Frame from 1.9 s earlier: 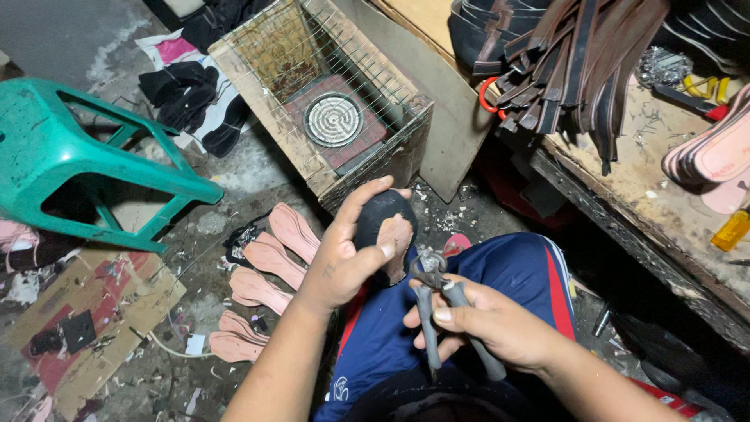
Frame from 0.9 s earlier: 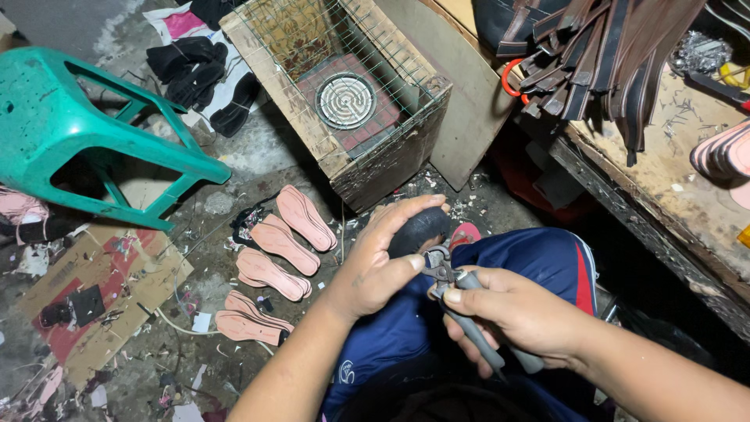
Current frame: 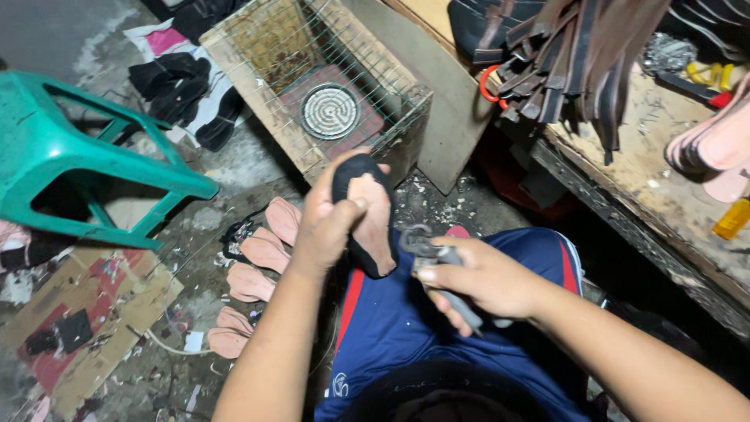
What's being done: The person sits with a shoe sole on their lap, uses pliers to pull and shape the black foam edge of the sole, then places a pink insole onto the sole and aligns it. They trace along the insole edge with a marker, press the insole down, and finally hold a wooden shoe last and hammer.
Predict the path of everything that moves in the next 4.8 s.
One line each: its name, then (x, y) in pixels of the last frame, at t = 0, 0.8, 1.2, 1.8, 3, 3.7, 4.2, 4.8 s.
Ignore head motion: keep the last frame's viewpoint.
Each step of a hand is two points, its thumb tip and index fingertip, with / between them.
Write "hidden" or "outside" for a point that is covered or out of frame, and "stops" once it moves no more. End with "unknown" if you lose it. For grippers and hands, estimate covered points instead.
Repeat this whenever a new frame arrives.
black shoe on wooden last: (367, 217) (363, 211) (385, 243) (323, 243) (313, 234) (314, 235) (315, 235) (327, 236)
grey-handled pliers: (443, 275) (633, 166) (640, 182) stops
red cigarette pack: hidden hidden outside outside (749, 185) stops
stack of brown-edged pink soles: (712, 141) (712, 141) (712, 141) (712, 141) (712, 141) (712, 141) (712, 141) outside
left hand: (358, 205)/(366, 153) (361, 191)/(355, 161) (336, 196)/(354, 173) (281, 218)/(285, 198) (284, 213)/(278, 186) (285, 213)/(279, 184) (288, 215)/(280, 184) (301, 213)/(294, 187)
right hand: (425, 275)/(430, 281) (601, 197)/(636, 172) (449, 253)/(426, 252) outside outside outside outside (722, 110)/(727, 109)

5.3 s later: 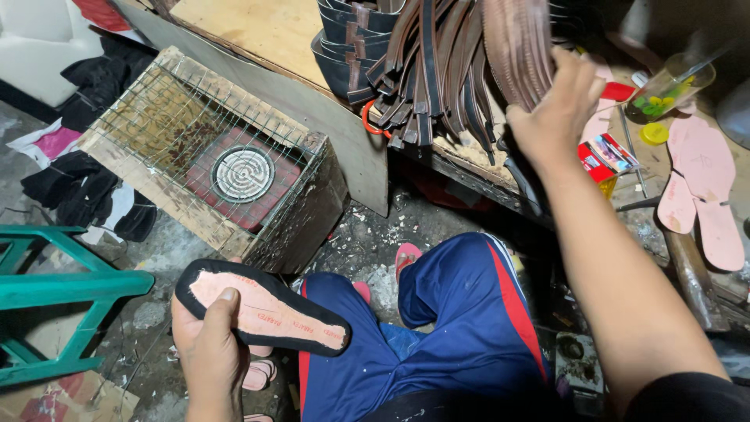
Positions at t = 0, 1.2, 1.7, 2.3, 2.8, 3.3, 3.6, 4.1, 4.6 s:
black shoe on wooden last: (262, 308) (257, 308) (261, 303) (249, 317) (271, 329) (263, 322) (263, 324) (271, 329) (270, 329)
stack of brown-edged pink soles: (518, 53) (506, 84) stops
pink notched insole template: (710, 190) (710, 190) (683, 126) (712, 200) (280, 291) (282, 331) (279, 332) (271, 320) (258, 322)
left hand: (227, 292)/(213, 266) (221, 292)/(210, 268) (227, 285)/(214, 259) (207, 305)/(190, 276) (215, 307)/(189, 279) (255, 314)/(218, 285) (251, 319)/(222, 287) (213, 311)/(200, 287) (202, 315)/(198, 293)
right hand: (521, 107)/(560, 55) (664, 116)/(672, 117) (687, 128)/(695, 112) (749, 208)/(738, 176) (397, 290)/(386, 274) (402, 303)/(392, 288) (399, 305)/(390, 291) (367, 330)/(352, 293) (333, 350)/(314, 317)

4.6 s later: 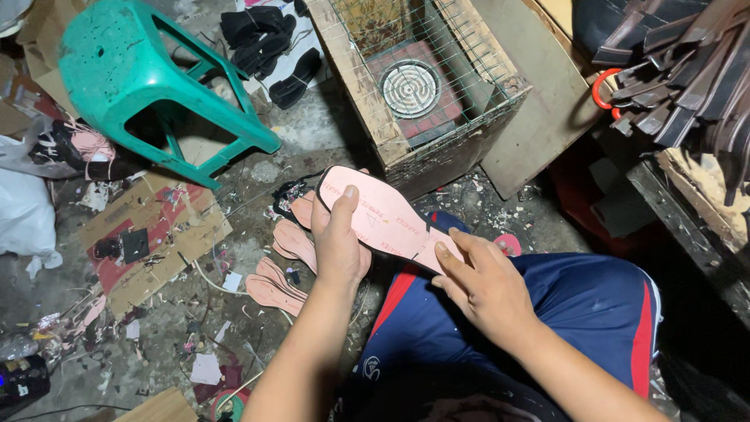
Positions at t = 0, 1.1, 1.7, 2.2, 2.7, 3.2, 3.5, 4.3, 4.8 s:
black shoe on wooden last: (393, 234) (386, 212) (397, 217) (397, 221) (408, 234) (396, 227) (394, 227) (390, 225) (415, 229)
pink notched insole template: (393, 223) (376, 209) (387, 213) (393, 208) (405, 214) (406, 214) (404, 211) (400, 209) (405, 224)
black marker pen: hidden hidden hidden (681, 339) (649, 297) (499, 238) (494, 247) (489, 251) (517, 259)
left hand: (350, 191)/(352, 171) (387, 218)/(367, 181) (396, 222)/(377, 195) (399, 219)/(374, 189) (408, 222)/(383, 194) (417, 226)/(392, 197) (419, 227)/(391, 198) (419, 226)/(392, 198) (402, 227)/(394, 194)
right hand: (436, 284)/(439, 247) (720, 268)/(735, 258) (702, 218)/(714, 213) (707, 345)/(710, 338) (588, 290)/(579, 286) (456, 243)/(455, 231) (455, 244)/(453, 233) (447, 256)/(444, 245) (492, 241)/(483, 229)

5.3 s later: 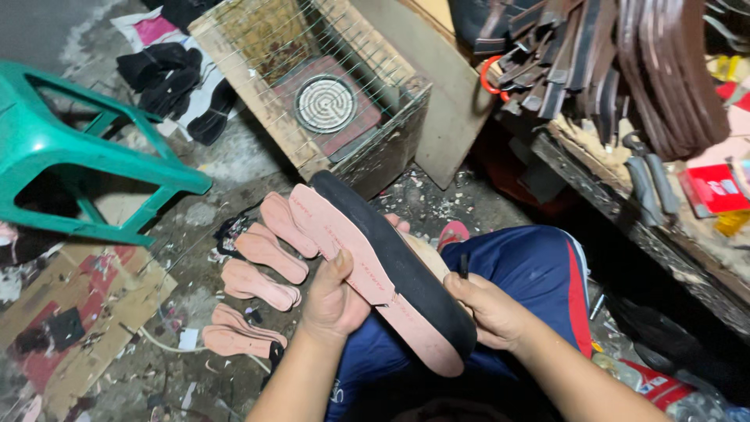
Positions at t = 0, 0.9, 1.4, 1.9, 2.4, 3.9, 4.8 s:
black shoe on wooden last: (398, 260) (393, 254) (382, 282) (363, 285) (366, 286) (367, 274) (386, 281)
pink notched insole template: (373, 281) (426, 251) (529, 228) (689, 189) (639, 232) stops
black marker pen: (464, 267) (457, 332) (601, 236) (729, 149) hidden hidden hidden
black and brown leather strap: hidden hidden hidden hidden (584, 51) (322, 174) (278, 208)
left hand: (341, 254)/(373, 213) (374, 245)/(401, 231) (348, 255)/(399, 248) (327, 254)/(371, 254) (332, 255)/(376, 257) (359, 262)/(368, 252) (280, 193)/(280, 183)
right hand: (454, 275)/(435, 297) (442, 328)/(445, 305) (558, 225)/(574, 223) (730, 168)/outside (581, 90)/(599, 80) (357, 212)/(355, 204) (386, 276)/(389, 242)

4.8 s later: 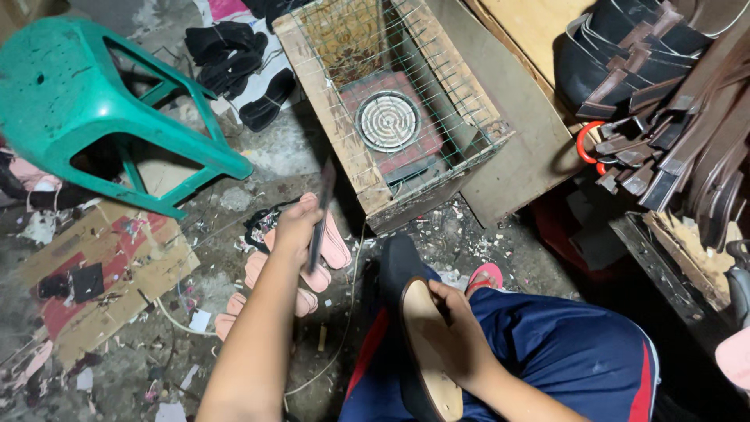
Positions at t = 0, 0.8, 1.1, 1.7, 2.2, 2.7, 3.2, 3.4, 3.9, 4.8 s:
black shoe on wooden last: (420, 328) (411, 308) (411, 309) (412, 309) (413, 308) (414, 307) (418, 325) (418, 338) (412, 338) (450, 349)
black and brown leather strap: (319, 220) (376, 140) (377, 142) (365, 149) (360, 136) (360, 133) (289, 249) (372, 289) (430, 295) (448, 361)
left hand: (324, 206)/(326, 194) (355, 147)/(366, 149) (354, 146)/(367, 147) (341, 134)/(342, 134) (341, 134)/(353, 135) (339, 136)/(353, 136) (290, 244)/(302, 235) (368, 293)/(388, 286) (396, 326)/(380, 328) (401, 356)/(443, 339)
right hand: (422, 324)/(429, 286) (418, 335)/(429, 292) (417, 335)/(428, 293) (417, 336)/(428, 292) (418, 337)/(426, 292) (416, 335)/(426, 291) (425, 335)/(422, 299) (429, 323)/(419, 298) (452, 279)/(449, 279) (489, 356)/(478, 345)

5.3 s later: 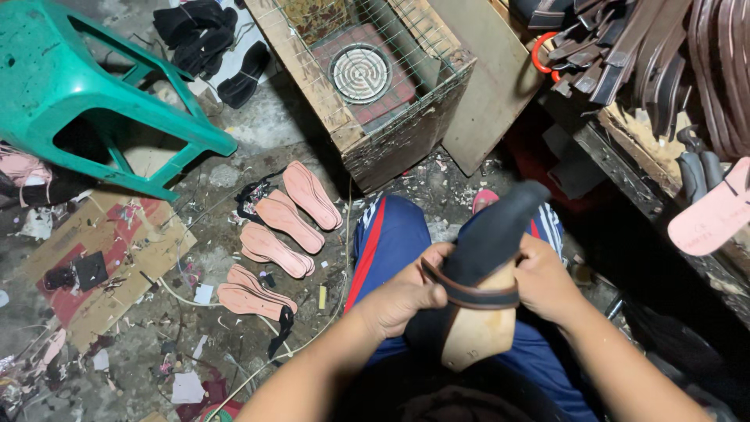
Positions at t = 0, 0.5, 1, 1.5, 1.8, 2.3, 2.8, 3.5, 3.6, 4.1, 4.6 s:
black shoe on wooden last: (478, 275) (495, 247) (474, 240) (458, 234) (460, 236) (461, 234) (459, 234) (456, 234) stops
black and brown leather strap: (469, 293) (477, 275) (477, 257) (464, 251) (465, 249) (467, 248) (466, 247) (467, 247) (467, 247) (455, 238) (454, 235)
left hand: (439, 294)/(465, 254) (461, 288)/(452, 230) (461, 275)/(470, 188) (468, 268)/(432, 196) (464, 267)/(441, 198) (465, 264)/(444, 199) (464, 264)/(445, 201) (463, 262)/(446, 204) (462, 262)/(447, 205) (450, 258)/(450, 248) (448, 240)/(443, 235)
right hand: (490, 269)/(482, 251) (487, 299)/(479, 264) (488, 225)/(489, 202) (457, 207)/(451, 198) (466, 210)/(456, 203) (474, 215)/(458, 205) (473, 217)/(458, 206) (471, 224)/(457, 214) stops

